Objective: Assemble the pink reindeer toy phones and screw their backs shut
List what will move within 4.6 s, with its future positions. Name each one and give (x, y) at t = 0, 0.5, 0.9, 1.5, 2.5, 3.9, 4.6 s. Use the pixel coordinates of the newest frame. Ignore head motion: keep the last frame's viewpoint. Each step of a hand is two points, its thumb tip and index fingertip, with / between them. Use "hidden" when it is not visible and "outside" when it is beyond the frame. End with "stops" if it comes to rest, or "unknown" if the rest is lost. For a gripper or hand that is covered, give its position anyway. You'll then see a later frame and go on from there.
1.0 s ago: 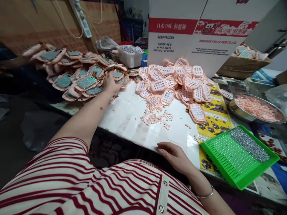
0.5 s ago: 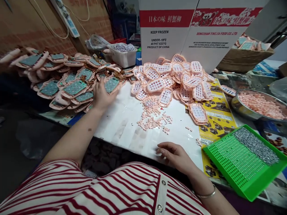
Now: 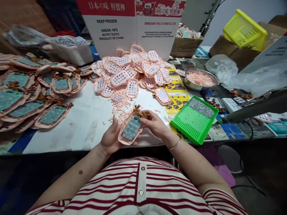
pink antlered phone back shell: (131, 128) (126, 127) (129, 124) (125, 130) (129, 132) stops
pink phone keypad shell: (163, 96) (162, 96) (158, 99) (143, 125) (151, 117) stops
left hand: (120, 119)/(133, 117) (118, 117)/(131, 117) (122, 115)/(133, 112) (118, 117)/(131, 119) (126, 116)/(133, 117) (130, 128)/(127, 121) (130, 128)/(127, 121)
right hand: (138, 119)/(138, 115) (164, 92)/(165, 92) (161, 96)/(162, 97) (149, 123)/(138, 126) (155, 117)/(151, 116) stops

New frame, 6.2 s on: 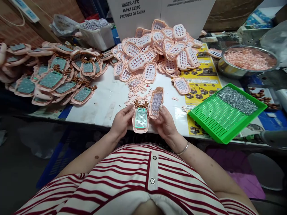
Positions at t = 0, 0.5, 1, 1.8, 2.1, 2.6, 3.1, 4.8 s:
pink antlered phone back shell: (141, 118) (137, 115) (140, 116) (145, 117) (146, 109) (151, 112) (159, 113) (173, 128)
pink phone keypad shell: (156, 103) (160, 102) (152, 107) (152, 117) (149, 110) (154, 110) (160, 109) (174, 130)
left hand: (137, 109)/(135, 105) (127, 98)/(146, 109) unknown
right hand: (158, 106)/(156, 103) (163, 107)/(158, 103) (148, 116)/(151, 105) (150, 125)/(143, 116) (150, 119)/(148, 111) (155, 119)/(152, 108) (158, 116)/(159, 109) outside

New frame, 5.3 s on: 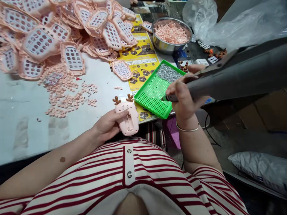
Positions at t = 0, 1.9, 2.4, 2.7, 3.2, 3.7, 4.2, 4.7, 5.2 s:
pink antlered phone back shell: (127, 117) (126, 116) (127, 117) (127, 118) (127, 119) (125, 122) (124, 122) stops
pink phone keypad shell: (128, 119) (126, 118) (127, 119) (127, 119) (127, 120) (125, 124) (124, 124) stops
gray electric screwdriver: (233, 78) hidden hidden (199, 64) (190, 61) hidden hidden hidden (146, 76)
left hand: (131, 110)/(133, 107) (133, 110)/(134, 106) (132, 110)/(134, 107) (132, 111)/(134, 107) (132, 114)/(133, 108) (131, 120)/(133, 112) (131, 120)/(134, 112) (131, 120)/(133, 111) (129, 119)/(128, 114)

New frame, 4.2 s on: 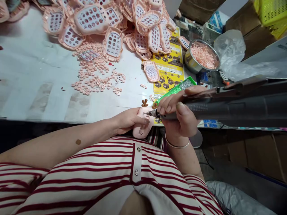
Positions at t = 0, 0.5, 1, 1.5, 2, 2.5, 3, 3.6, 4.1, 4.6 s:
pink antlered phone back shell: (143, 122) (143, 122) (143, 122) (143, 124) (143, 117) (140, 109) stops
pink phone keypad shell: (143, 124) (143, 124) (143, 124) (143, 126) (143, 119) (140, 111) stops
gray electric screwdriver: (226, 107) (227, 110) (222, 108) (263, 125) (238, 101) (246, 106) (236, 134) (229, 133) (241, 102) (231, 94)
left hand: (152, 123)/(153, 116) (153, 124)/(153, 115) (151, 122)/(150, 117) (151, 124)/(152, 119) (148, 117)/(149, 113) (144, 105)/(146, 101) (143, 103)/(146, 100) (146, 103)/(147, 101) stops
right hand: (175, 102)/(182, 100) (174, 105)/(186, 94) (150, 108)/(159, 99) (202, 119)/(217, 107) (196, 96)/(205, 91) (201, 98)/(211, 93) (178, 125)/(181, 120) (163, 129)/(173, 124) (194, 97)/(200, 92) (191, 93)/(194, 89)

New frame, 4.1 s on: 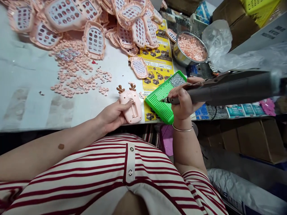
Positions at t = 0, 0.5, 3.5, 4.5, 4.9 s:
pink antlered phone back shell: (131, 106) (131, 106) (101, 99) hidden hidden
pink phone keypad shell: (131, 108) (131, 108) (103, 102) hidden hidden
gray electric screwdriver: (224, 90) (216, 83) hidden hidden hidden
left hand: (134, 101)/(136, 97) (134, 101)/(137, 97) (90, 107)/(99, 97) unknown
right hand: (180, 89)/(186, 83) (177, 85)/(180, 81) (108, 111)/(113, 100) (86, 101)/(95, 98) (85, 100)/(94, 101)

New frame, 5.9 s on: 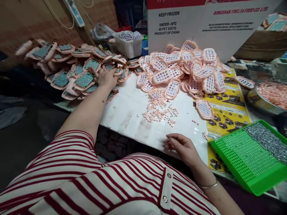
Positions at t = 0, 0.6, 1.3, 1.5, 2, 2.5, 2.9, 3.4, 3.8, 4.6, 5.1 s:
pink antlered phone back shell: (112, 69) (166, 132) (157, 134) (160, 130) (167, 143) (164, 144) (166, 145) (177, 139) (181, 139) (185, 152) (177, 143)
pink phone keypad shell: (204, 109) (204, 109) (202, 111) (189, 120) (179, 134) (181, 141) (188, 151) (183, 140) (187, 143) (197, 157) (184, 146)
left hand: (123, 74)/(121, 71) (157, 148)/(161, 123) (152, 123)/(163, 123) (153, 123)/(164, 116) (163, 135)/(169, 133) (161, 133)/(167, 134) (162, 135)/(169, 131) (185, 140)/(180, 127) (188, 144)/(184, 128) (187, 149)/(188, 132) (182, 139)/(181, 132)
right hand: (169, 138)/(166, 137) (177, 128)/(174, 123) (194, 113)/(206, 110) (184, 125)/(196, 111) (173, 139)/(183, 123) (192, 137)/(179, 132) (191, 156)/(177, 141) (173, 148)/(175, 129) (174, 151)/(177, 131) (182, 167)/(174, 142) (175, 152)/(171, 142)

